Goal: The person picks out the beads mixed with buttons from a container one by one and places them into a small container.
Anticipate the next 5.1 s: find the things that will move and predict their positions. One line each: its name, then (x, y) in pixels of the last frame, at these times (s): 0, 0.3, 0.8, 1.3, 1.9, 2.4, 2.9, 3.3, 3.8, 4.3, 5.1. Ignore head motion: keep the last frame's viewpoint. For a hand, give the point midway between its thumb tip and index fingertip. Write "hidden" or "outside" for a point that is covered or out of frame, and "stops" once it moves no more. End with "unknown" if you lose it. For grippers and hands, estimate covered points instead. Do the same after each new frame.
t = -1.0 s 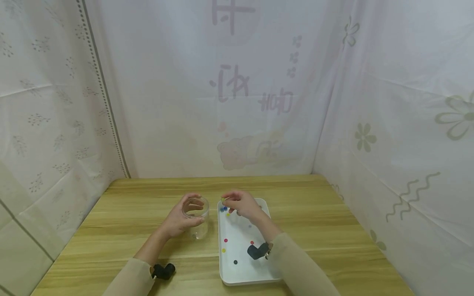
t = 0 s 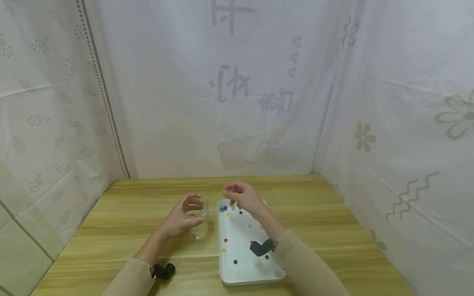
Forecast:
yellow bead: (224, 192) (221, 190) (213, 189) (204, 196) (199, 202) (198, 204) hidden hidden hidden hidden hidden
right hand: (232, 192) (228, 191) (220, 191) (212, 197) (207, 204) (205, 206) (206, 205) (217, 194) (234, 191) (241, 193) (235, 196)

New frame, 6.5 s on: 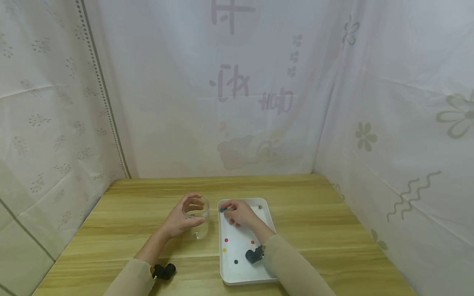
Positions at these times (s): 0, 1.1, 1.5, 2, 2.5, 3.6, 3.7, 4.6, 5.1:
gray-blue bead: (224, 209) (224, 210) (224, 209) (224, 208) (224, 204) (226, 199) (225, 200) (212, 187) (207, 188)
right hand: (231, 212) (230, 217) (230, 217) (230, 213) (232, 205) (233, 201) (233, 200) (218, 190) (213, 191)

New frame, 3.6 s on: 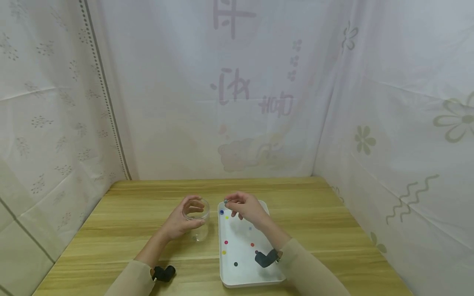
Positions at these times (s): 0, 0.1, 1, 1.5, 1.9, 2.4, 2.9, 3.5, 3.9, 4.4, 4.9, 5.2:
gray-blue bead: (226, 202) (225, 202) (212, 190) (207, 191) (202, 199) (199, 204) (199, 205) hidden hidden hidden hidden hidden
right hand: (233, 204) (233, 203) (218, 193) (213, 194) (210, 202) (207, 206) (206, 208) (215, 199) (223, 196) (231, 198) (234, 201) (231, 202)

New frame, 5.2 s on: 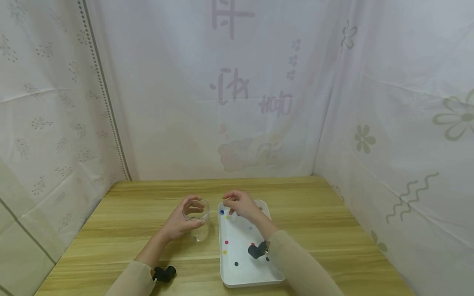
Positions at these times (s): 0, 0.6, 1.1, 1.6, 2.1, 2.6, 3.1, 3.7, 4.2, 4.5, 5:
dark blue bead: (222, 212) (222, 212) (222, 212) (222, 212) (223, 211) (223, 213) (222, 212) (224, 208) (223, 200) (225, 195) (225, 194)
right hand: (231, 201) (230, 208) (231, 211) (232, 211) (231, 214) (231, 217) (231, 216) (231, 211) (230, 203) (232, 199) (232, 197)

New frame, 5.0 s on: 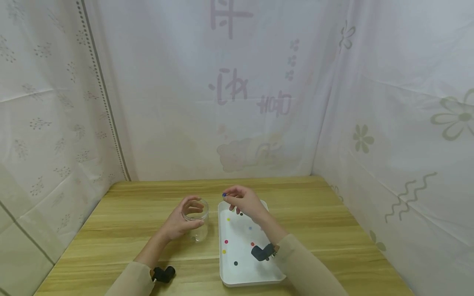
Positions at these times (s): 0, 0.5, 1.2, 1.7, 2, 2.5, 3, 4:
dark blue bead: (224, 194) (216, 193) (203, 197) (200, 202) (200, 206) hidden hidden hidden
right hand: (231, 198) (223, 196) (210, 199) (207, 205) (207, 209) (210, 205) (225, 198) (259, 197)

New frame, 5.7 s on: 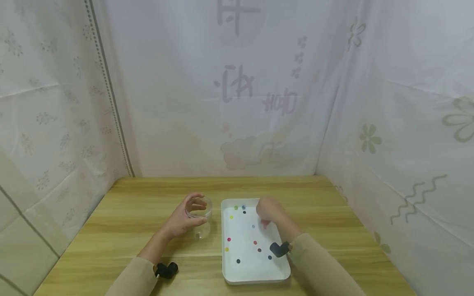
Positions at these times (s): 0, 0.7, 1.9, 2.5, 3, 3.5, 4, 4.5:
brown bead: (264, 206) (264, 206) (243, 208) (242, 208) (239, 208) (238, 205) (237, 200) (238, 195)
light green bead: (236, 207) (236, 207) (234, 208) (233, 208) (230, 208) (225, 212) stops
light blue bead: (244, 207) (244, 207) (238, 208) (237, 208) (234, 208) (228, 208) stops
right hand: (269, 211) (263, 204) (250, 211) (248, 211) (245, 210) (241, 205) (239, 201) (238, 196)

